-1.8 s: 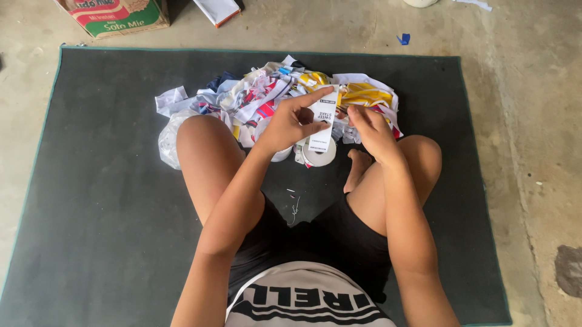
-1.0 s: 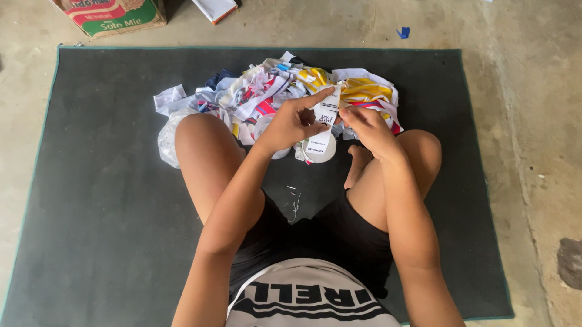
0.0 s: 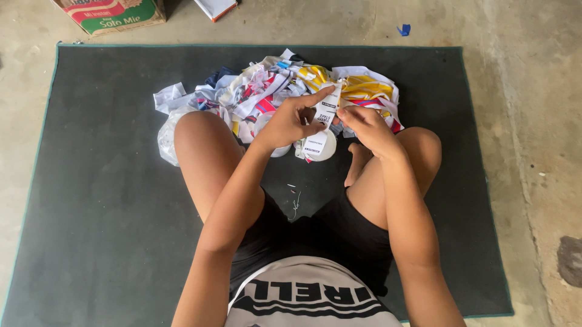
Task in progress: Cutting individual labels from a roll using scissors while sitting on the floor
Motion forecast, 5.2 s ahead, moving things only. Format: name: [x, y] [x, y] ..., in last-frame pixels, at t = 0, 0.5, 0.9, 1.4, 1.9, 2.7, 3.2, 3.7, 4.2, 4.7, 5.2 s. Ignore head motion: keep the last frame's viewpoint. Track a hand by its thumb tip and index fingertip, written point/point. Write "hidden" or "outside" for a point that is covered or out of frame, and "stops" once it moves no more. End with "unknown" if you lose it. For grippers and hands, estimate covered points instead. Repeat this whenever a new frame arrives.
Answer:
small thread snips: [339, 113] [337, 115] [337, 115] [338, 115] [336, 113] [333, 111] [336, 107] [356, 102] [363, 97] [341, 109] [335, 114]
white printed label strip on roll: [326, 107] [327, 107] [326, 107] [327, 107] [327, 107] [327, 108] [326, 105] [331, 102] [327, 96] [326, 93] [331, 95]
right hand: [338, 110]/[341, 124] [338, 110]/[338, 120] [338, 110]/[336, 119] [337, 111]/[335, 120] [335, 111]/[335, 122] [334, 112]/[333, 122] [342, 102]/[337, 116] [335, 107]/[342, 107] [348, 101]/[353, 102] [354, 105]/[348, 117] [343, 106]/[345, 124]

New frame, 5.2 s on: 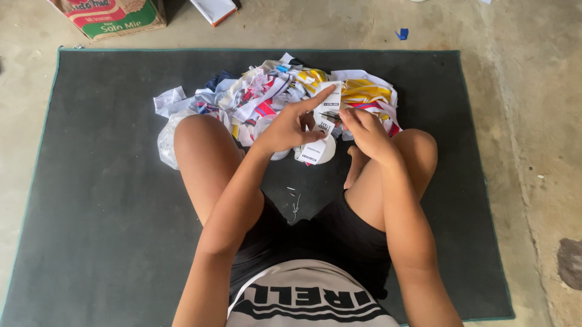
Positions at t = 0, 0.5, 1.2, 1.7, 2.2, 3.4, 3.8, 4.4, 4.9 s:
small thread snips: [334, 117] [332, 116] [362, 103] [369, 102] [357, 112] [376, 100] [385, 98] [389, 110] [388, 111]
white printed label strip on roll: [329, 99] [331, 99] [336, 104] [344, 106] [335, 113] [349, 106] [350, 102] [354, 114] [359, 114]
single white printed label: hidden hidden [320, 149] [320, 141] [315, 140] [308, 147] hidden hidden hidden
left hand: [325, 136]/[334, 85] [329, 139]/[339, 86] [329, 142]/[343, 95] [329, 130]/[333, 112] [328, 125]/[329, 119] [316, 140]/[315, 138] [298, 141]/[300, 142] [272, 129]/[275, 131] [276, 136]/[271, 134]
right hand: [341, 110]/[344, 127] [339, 112]/[338, 125] [345, 106]/[351, 117] [351, 106]/[355, 110] [340, 113]/[345, 114] [355, 101]/[358, 99] [362, 99]/[366, 98] [367, 110]/[373, 107] [365, 114]/[368, 112]

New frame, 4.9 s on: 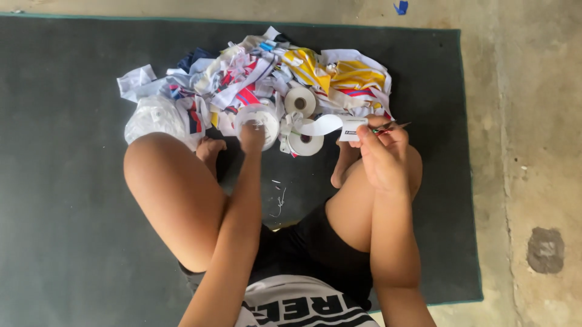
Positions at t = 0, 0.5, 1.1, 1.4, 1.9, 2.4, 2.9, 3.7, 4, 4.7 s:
small thread snips: [385, 128] [364, 138] [332, 135] [329, 135] [326, 142] [327, 146] [334, 127] [334, 128] [329, 128] [325, 138]
white printed label strip on roll: [351, 129] [340, 128] [304, 116] [300, 115] [300, 128] [303, 132] [299, 131] [298, 145] [303, 143] [308, 142]
left hand: [259, 126]/[254, 123] [327, 98]/[331, 103] [309, 132]/[296, 88] [297, 124]/[282, 81] [300, 128]/[274, 75] [308, 138]/[303, 102] [304, 139]/[298, 98] [304, 147]/[306, 112] [309, 152]/[315, 116] [311, 153]/[319, 119]
right hand: [359, 129]/[361, 127] [342, 136]/[348, 140] [314, 139]/[319, 142] [312, 140]/[319, 143] [309, 147]/[315, 149] [309, 154]/[316, 156] [344, 117]/[336, 138] [341, 125]/[340, 138] [335, 130]/[333, 141] [327, 135]/[329, 146]

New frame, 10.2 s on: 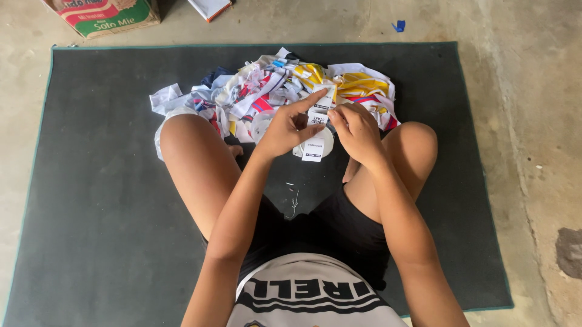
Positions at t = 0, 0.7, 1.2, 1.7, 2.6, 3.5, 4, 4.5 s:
small thread snips: hidden hidden hidden hidden [332, 103] [375, 106] [373, 114] [349, 99]
white printed label strip on roll: [321, 105] [321, 105] [321, 104] [320, 103] [315, 95] [350, 101] [346, 102] [332, 91]
single white printed label: hidden hidden hidden [312, 144] [308, 140] [276, 127] hidden hidden
left hand: [322, 128]/[325, 92] [321, 129]/[326, 91] [322, 128]/[325, 90] [320, 129]/[324, 93] [315, 126]/[316, 86] [279, 126]/[274, 121] [269, 119]/[263, 120] [314, 59]/[303, 80]
right hand: [329, 111]/[334, 119] [326, 110]/[331, 119] [326, 111]/[331, 117] [326, 112]/[333, 118] [342, 102]/[330, 109] [382, 94]/[365, 89] [385, 103]/[363, 95] [356, 89]/[341, 86]

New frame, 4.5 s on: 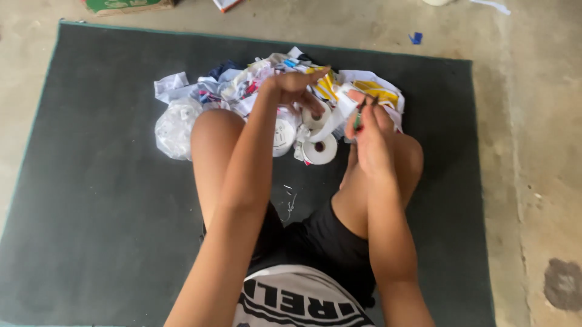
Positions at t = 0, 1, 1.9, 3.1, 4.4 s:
small thread snips: [360, 114] [335, 151] [342, 137] [383, 89] [354, 105]
white printed label strip on roll: [344, 104] [314, 105] [325, 110] [310, 98] [327, 111]
left hand: [329, 68]/[313, 86] [307, 77]/[299, 61] [329, 91]/[323, 67] [315, 92]/[310, 72] [333, 119]/[336, 79]
right hand: [369, 106]/[354, 100] [321, 161]/[318, 141] [324, 144]/[323, 131] [400, 71]/[374, 88] [354, 101]/[353, 110]

